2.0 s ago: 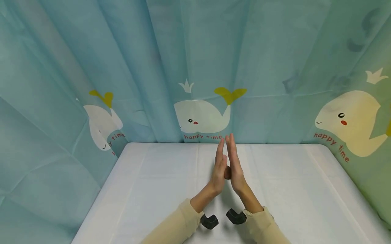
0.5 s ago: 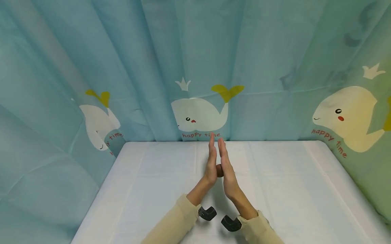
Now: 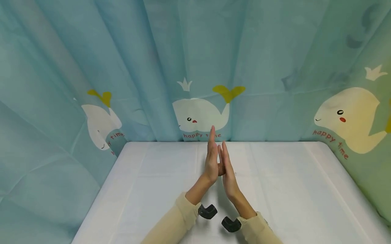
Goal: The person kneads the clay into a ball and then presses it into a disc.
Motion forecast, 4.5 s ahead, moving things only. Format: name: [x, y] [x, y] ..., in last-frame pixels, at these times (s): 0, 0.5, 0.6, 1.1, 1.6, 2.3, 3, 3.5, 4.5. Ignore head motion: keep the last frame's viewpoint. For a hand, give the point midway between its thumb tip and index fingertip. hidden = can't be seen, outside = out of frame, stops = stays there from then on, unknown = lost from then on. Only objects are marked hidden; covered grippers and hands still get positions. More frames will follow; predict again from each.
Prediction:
brown clay ball: [221, 169] [225, 170] [225, 170] [221, 171] [231, 173] [224, 174] [222, 173] [229, 174] [227, 174]
left hand: [215, 136] [222, 145] [222, 144] [220, 139] [228, 154] [222, 147] [218, 140] [224, 149] [221, 148]
right hand: [226, 149] [230, 142] [230, 142] [228, 150] [234, 138] [228, 147] [227, 152] [229, 143] [231, 144]

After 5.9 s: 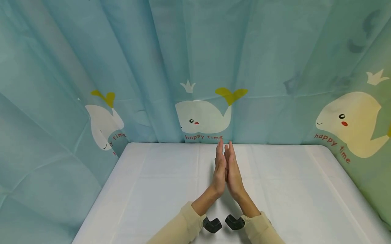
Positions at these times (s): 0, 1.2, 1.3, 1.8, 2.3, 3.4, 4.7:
left hand: [222, 147] [206, 152] [204, 152] [198, 152] [192, 150] [177, 143] [168, 138]
right hand: [232, 148] [223, 156] [221, 157] [216, 158] [214, 162] [210, 166] [208, 164]

